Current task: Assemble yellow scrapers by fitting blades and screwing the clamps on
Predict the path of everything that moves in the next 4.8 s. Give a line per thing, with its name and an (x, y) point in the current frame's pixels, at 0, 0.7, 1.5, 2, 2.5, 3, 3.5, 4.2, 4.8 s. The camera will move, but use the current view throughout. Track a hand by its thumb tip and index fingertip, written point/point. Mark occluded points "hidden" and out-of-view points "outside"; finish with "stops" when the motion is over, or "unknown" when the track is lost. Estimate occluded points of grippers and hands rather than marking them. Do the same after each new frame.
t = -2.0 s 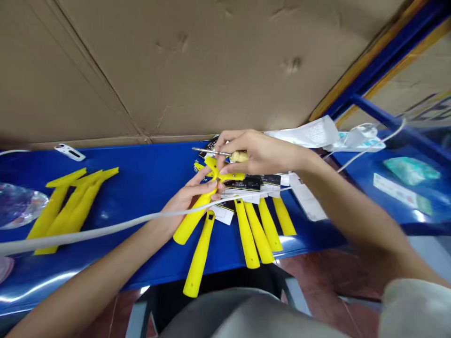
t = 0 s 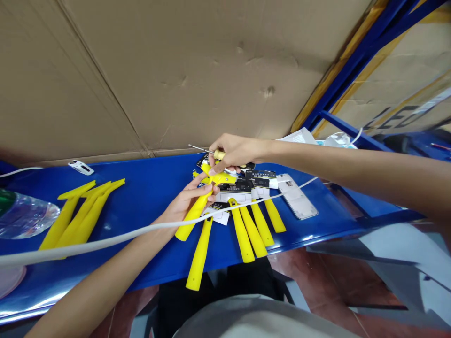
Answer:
yellow scraper: (201, 202) (198, 195) stops
yellow and black screwdriver: (218, 155) (233, 141) (265, 127) (238, 144) (236, 145) (235, 145) (232, 148) (228, 154) (226, 149)
left hand: (215, 189)/(213, 173) (209, 184)/(205, 168) (207, 182)/(199, 169) (208, 180)/(202, 171) (209, 181)/(200, 171) (209, 180)/(200, 172) (210, 181)/(204, 171) (207, 179)/(200, 170) (205, 179)/(195, 171)
right hand: (207, 177)/(214, 169) (223, 161)/(216, 140) (269, 136)/(255, 125) (242, 152)/(233, 148) (239, 153)/(230, 151) (236, 151)/(232, 148) (228, 153)/(232, 143) (221, 163)/(220, 153) (225, 152)/(226, 149)

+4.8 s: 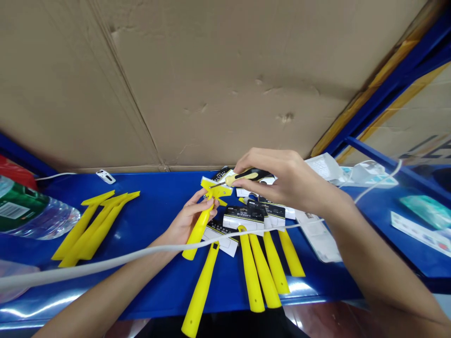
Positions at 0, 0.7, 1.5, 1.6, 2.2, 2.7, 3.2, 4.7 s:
right hand: (238, 183)/(239, 178) (239, 184)/(238, 181) (238, 187)/(240, 182) (238, 182)/(242, 175) (236, 182)/(241, 174) (243, 183)/(234, 184) (237, 181)/(237, 175) (236, 190)/(228, 181)

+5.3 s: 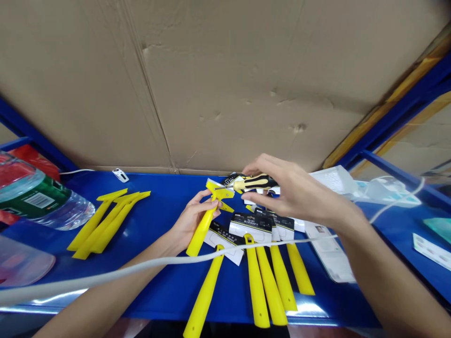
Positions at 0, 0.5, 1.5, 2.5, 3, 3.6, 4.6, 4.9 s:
yellow and black screwdriver: (247, 183) (245, 182) (238, 187) (241, 186) (242, 185) (237, 177) (233, 179) (233, 175)
left hand: (220, 204)/(211, 193) (220, 204)/(212, 192) (217, 202)/(208, 190) (214, 200)/(206, 188) (216, 201)/(207, 189) (216, 201)/(208, 189) (211, 198)/(206, 186) (212, 199)/(207, 187)
right hand: (245, 193)/(244, 180) (244, 187)/(242, 180) (232, 197)/(233, 187) (239, 192)/(232, 188) (243, 189)/(235, 190) (232, 183)/(235, 176) (227, 185)/(226, 179) (228, 184)/(231, 173)

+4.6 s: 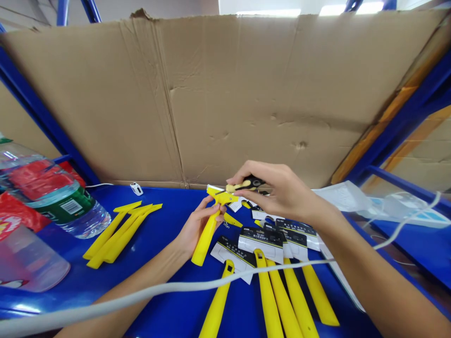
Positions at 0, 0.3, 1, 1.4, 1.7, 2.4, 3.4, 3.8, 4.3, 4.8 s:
yellow and black screwdriver: (242, 186) (242, 182) (241, 185) (240, 187) (239, 185) (240, 185) (258, 173) (252, 176) (245, 180) (249, 183)
right hand: (236, 191)/(236, 186) (237, 190)/(240, 180) (235, 195)/(232, 184) (234, 194)/(234, 185) (235, 195)/(237, 186) (233, 196)/(233, 181) (253, 185)/(257, 169) (248, 186)/(250, 172) (244, 187)/(239, 176) (244, 186)/(246, 183)

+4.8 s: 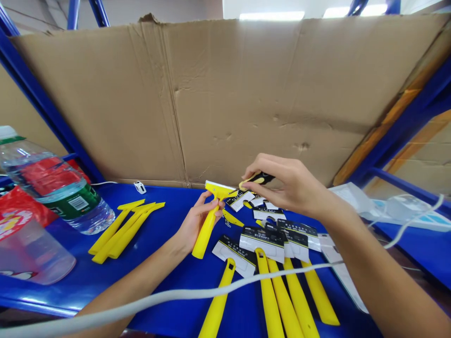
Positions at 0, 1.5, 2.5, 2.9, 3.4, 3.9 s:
left hand: (219, 203)/(212, 192) (219, 202)/(212, 191) (217, 198)/(208, 188) (217, 199)/(208, 189) (213, 196)/(205, 187) (219, 203)/(210, 191)
right hand: (247, 184)/(249, 182) (248, 187)/(248, 178) (247, 187)/(253, 178) (248, 186)/(247, 181) (251, 180)/(257, 175) (252, 185)/(254, 180)

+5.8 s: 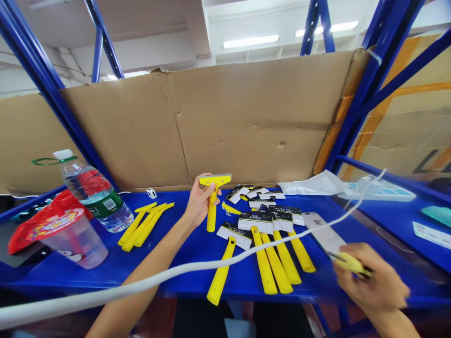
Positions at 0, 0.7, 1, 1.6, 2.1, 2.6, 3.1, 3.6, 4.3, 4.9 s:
yellow scraper: (213, 200) (230, 190) (259, 175) (275, 167) (276, 175) (270, 180) (267, 181) (265, 185) (239, 208) (238, 208)
yellow and black screwdriver: hidden (253, 189) (273, 185) (287, 180) (288, 180) (280, 183) (277, 187) (303, 181) (283, 188) (285, 188)
black and white card sleeve: (237, 194) (237, 194) (237, 194) (237, 190) (249, 193) (256, 203) (257, 203) (253, 202) (246, 184) (248, 185)
left hand: (218, 185)/(211, 176) (230, 156)/(247, 156) (243, 151)/(255, 154) (235, 199)/(233, 187) (238, 201)/(245, 200) (246, 201)/(245, 190) (259, 208)/(255, 203) (260, 210)/(253, 203) (250, 195)/(244, 189) (249, 198)/(234, 182)

